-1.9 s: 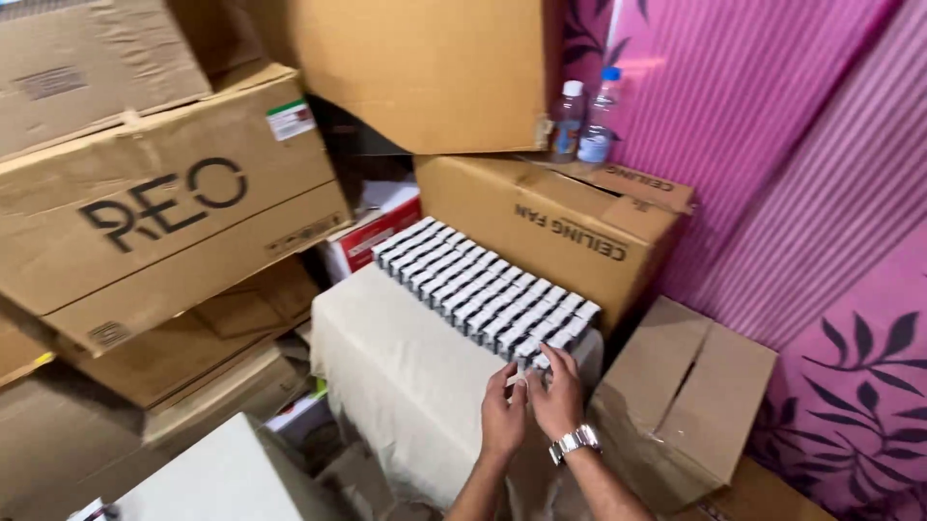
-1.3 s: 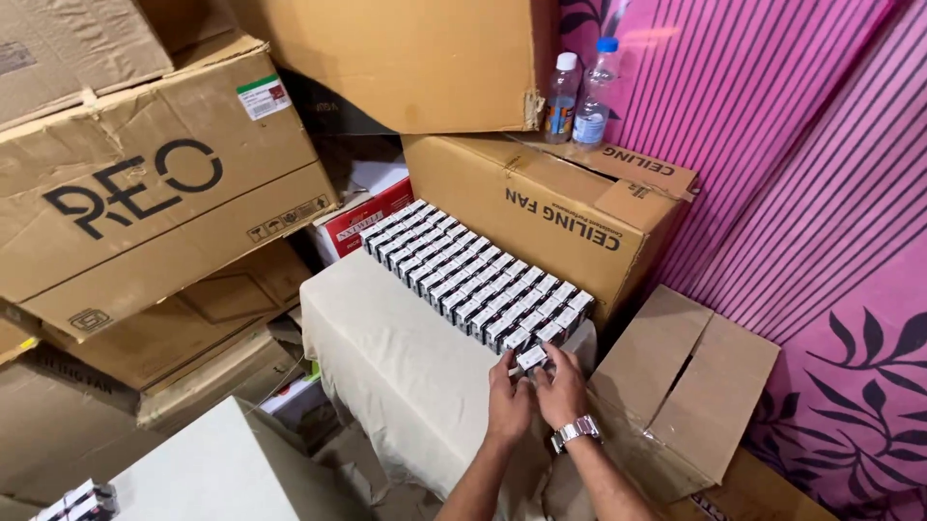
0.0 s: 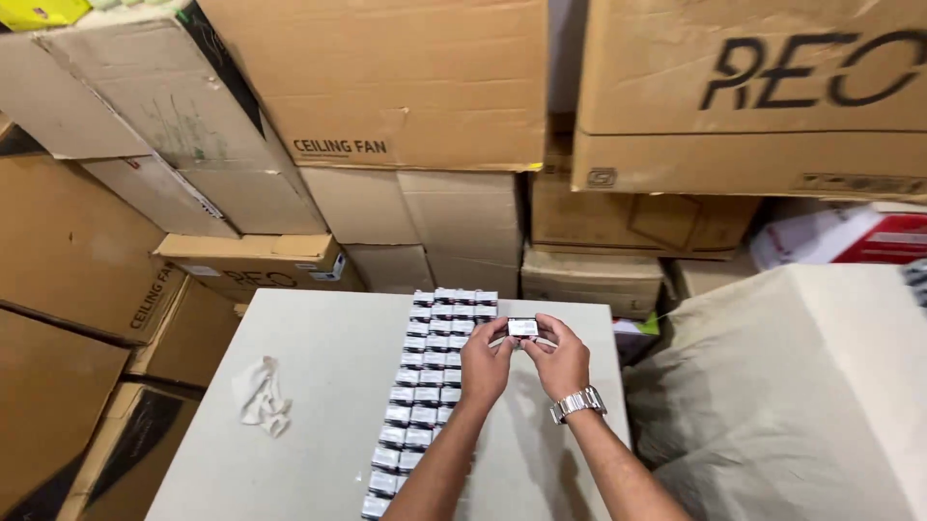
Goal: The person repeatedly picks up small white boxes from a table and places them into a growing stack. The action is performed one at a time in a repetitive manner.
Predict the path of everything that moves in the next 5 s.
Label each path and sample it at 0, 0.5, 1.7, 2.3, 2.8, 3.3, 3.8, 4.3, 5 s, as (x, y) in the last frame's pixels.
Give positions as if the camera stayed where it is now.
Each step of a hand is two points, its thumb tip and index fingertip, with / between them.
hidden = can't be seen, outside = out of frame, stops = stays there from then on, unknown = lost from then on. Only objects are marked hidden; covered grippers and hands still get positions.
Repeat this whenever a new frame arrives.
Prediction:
small white and black box: (523, 329) (483, 325) stops
small white and black box: hidden hidden hidden hidden outside outside (704, 385) (497, 337) (478, 347)
left hand: (512, 340)/(507, 318) (455, 330)/(469, 312) (626, 375)/(613, 352) outside outside outside (691, 411)/(685, 367) (479, 338)/(482, 323) (466, 342)/(467, 326)
right hand: (523, 345)/(537, 315) (482, 332)/(498, 302) (634, 372)/(644, 340) outside outside outside (721, 421)/(737, 378) (496, 354)/(509, 325) (478, 355)/(488, 326)

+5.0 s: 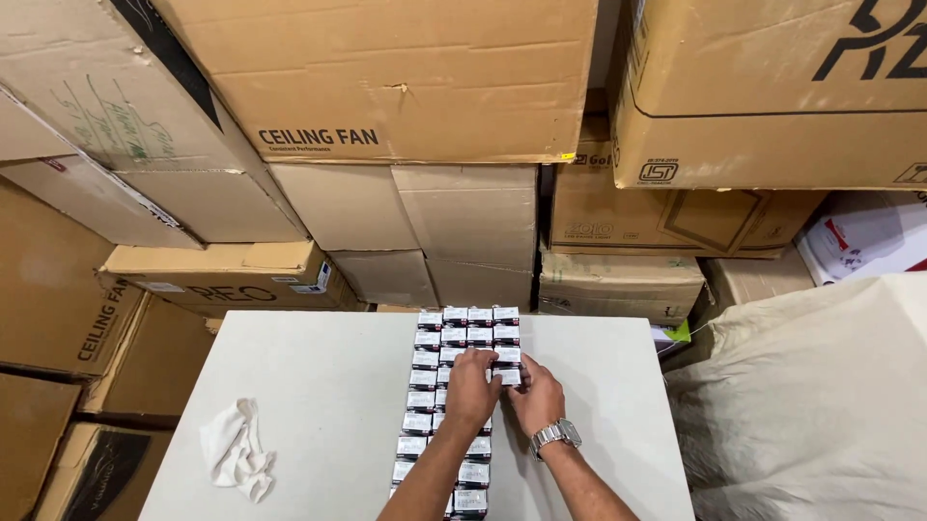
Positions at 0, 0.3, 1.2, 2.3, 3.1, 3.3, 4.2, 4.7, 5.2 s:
small white and black box: hidden hidden hidden outside (644, 410) (571, 398) (503, 402) stops
left hand: (497, 377)/(497, 356) (498, 377)/(496, 355) outside outside (635, 424)/(626, 396) (563, 409)/(556, 385) (496, 412)/(495, 387) (612, 431)/(603, 405) outside
right hand: (510, 390)/(519, 353) (505, 396)/(531, 359) outside outside (677, 461)/(683, 410) (594, 440)/(600, 395) (511, 425)/(516, 395) (618, 433)/(635, 406) outside

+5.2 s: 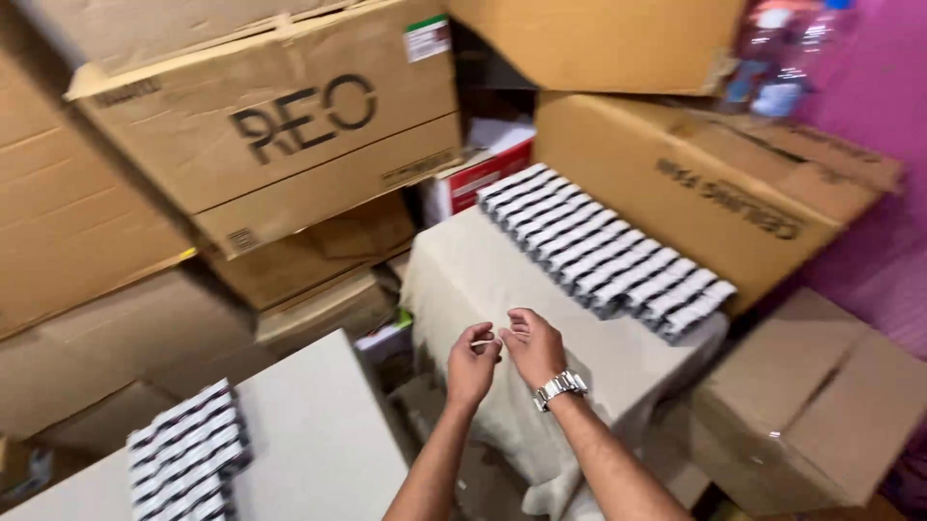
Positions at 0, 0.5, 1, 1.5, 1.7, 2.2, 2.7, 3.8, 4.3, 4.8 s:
small white and black box: hidden (605, 286) (576, 303) (368, 354) (284, 407) (219, 458) (230, 469) stops
left hand: (498, 341)/(490, 325) (606, 317)/(592, 287) (573, 311)/(562, 296) (361, 368)/(347, 355) (271, 422)/(261, 412) (202, 476)/(199, 465) (205, 485)/(204, 475) (498, 318)/(494, 302) (583, 297)/(573, 287) (577, 280)/(573, 281)
right hand: (500, 333)/(509, 313) (616, 298)/(622, 277) (582, 314)/(589, 287) (375, 373)/(375, 341) (281, 428)/(282, 393) (209, 479)/(212, 445) (233, 478)/(228, 447) (527, 299)/(531, 280) (599, 299)/(602, 271) (599, 313)/(597, 279)

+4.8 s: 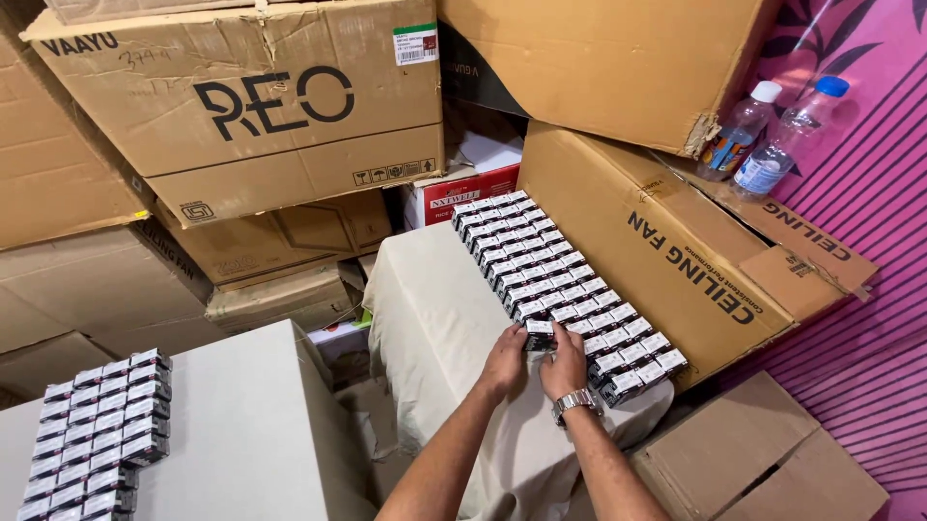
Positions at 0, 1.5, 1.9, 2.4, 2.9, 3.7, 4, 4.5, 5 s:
small white and black box: (539, 330) (110, 467) (130, 478) (129, 473) stops
small white and black box: (530, 308) hidden hidden hidden hidden (525, 308) (516, 315) (386, 306) (165, 428)
left hand: (524, 323)/(523, 321) (75, 484)/(83, 477) (96, 490)/(95, 488) (105, 473)/(101, 462) (332, 354)/(329, 333) (513, 317)/(512, 308) (509, 322)/(506, 316) (374, 318)/(373, 308) (147, 442)/(148, 429)
right hand: (546, 360)/(551, 323) (89, 494)/(99, 463) (118, 492)/(120, 470) (125, 480)/(139, 458) (339, 344)/(349, 325) (521, 325)/(536, 300) (514, 328)/(528, 304) (383, 321)/(397, 295) (160, 449)/(169, 415)

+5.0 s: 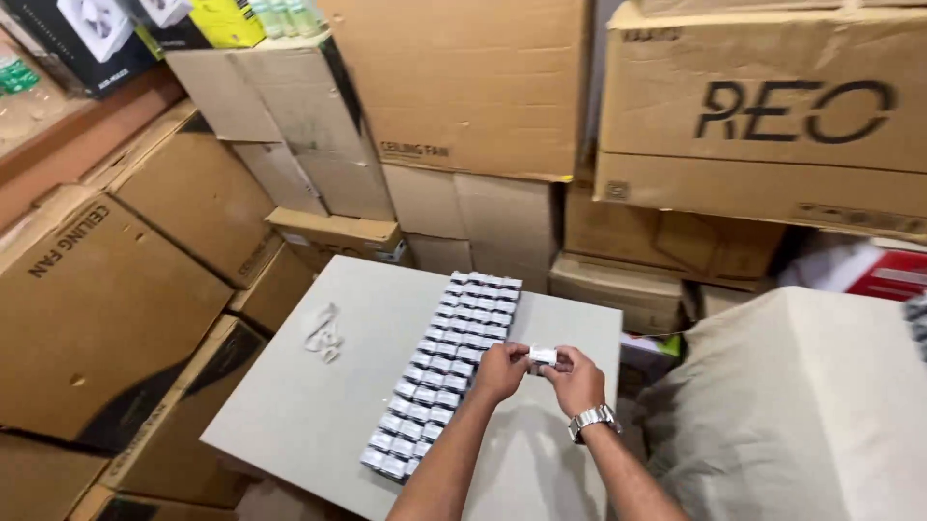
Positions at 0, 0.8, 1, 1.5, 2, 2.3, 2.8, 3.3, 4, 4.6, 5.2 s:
small white and black box: (542, 356) (480, 379) stops
small white and black box: hidden hidden hidden hidden hidden outside outside (839, 376) (516, 362) (475, 390) (473, 389)
left hand: (531, 359)/(532, 350) (467, 376)/(465, 366) (468, 371)/(465, 364) (589, 337)/(589, 328) (915, 422)/(905, 403) outside outside (830, 374)/(820, 362) (500, 355)/(505, 353) (462, 388)/(461, 384) (508, 353)/(509, 345)
right hand: (542, 371)/(554, 350) (478, 387)/(490, 365) (478, 386)/(494, 362) (596, 352)/(621, 339) outside outside outside (839, 394)/(872, 373) (512, 374)/(526, 352) (473, 400)/(483, 380) (519, 371)/(537, 355)

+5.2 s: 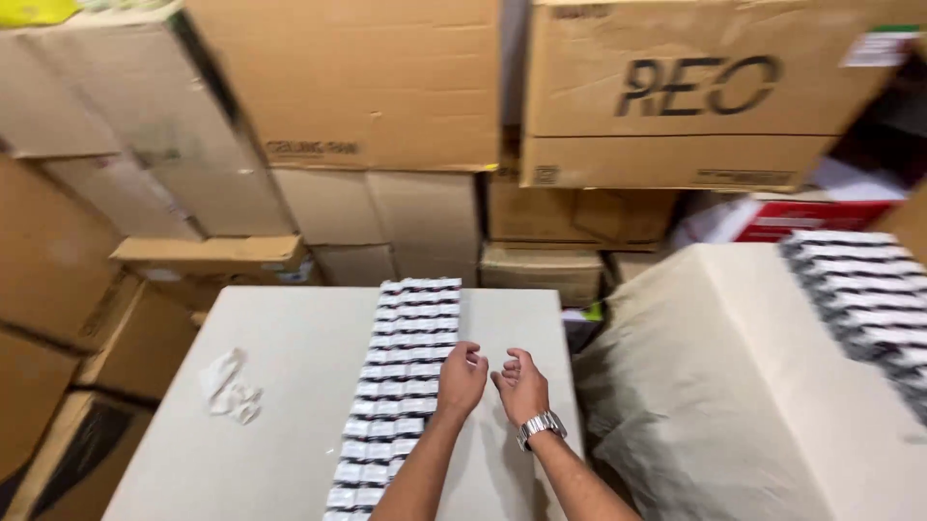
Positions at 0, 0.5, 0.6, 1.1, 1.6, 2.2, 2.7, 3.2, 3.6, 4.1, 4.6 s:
small white and black box: hidden hidden hidden (901, 327) (908, 330) (885, 336) (708, 314) (462, 403) (429, 420) (424, 424) (434, 422)
left hand: (481, 358)/(478, 349) (761, 344)/(749, 328) (810, 341)/(798, 327) (885, 326)/(857, 326) (866, 318)/(868, 333) (848, 333)/(840, 337) (684, 318)/(669, 311) (449, 407)/(443, 398) (422, 425)/(420, 420) (423, 429)/(413, 427) (547, 370)/(541, 366)
right hand: (494, 374)/(507, 353) (785, 332)/(805, 319) (829, 333)/(852, 321) (861, 365)/(886, 337) (869, 355)/(890, 330) (856, 355)/(872, 332) (689, 331)/(701, 307) (461, 421)/(467, 392) (432, 437)/(443, 411) (437, 438)/(451, 405) (548, 372)/(566, 354)

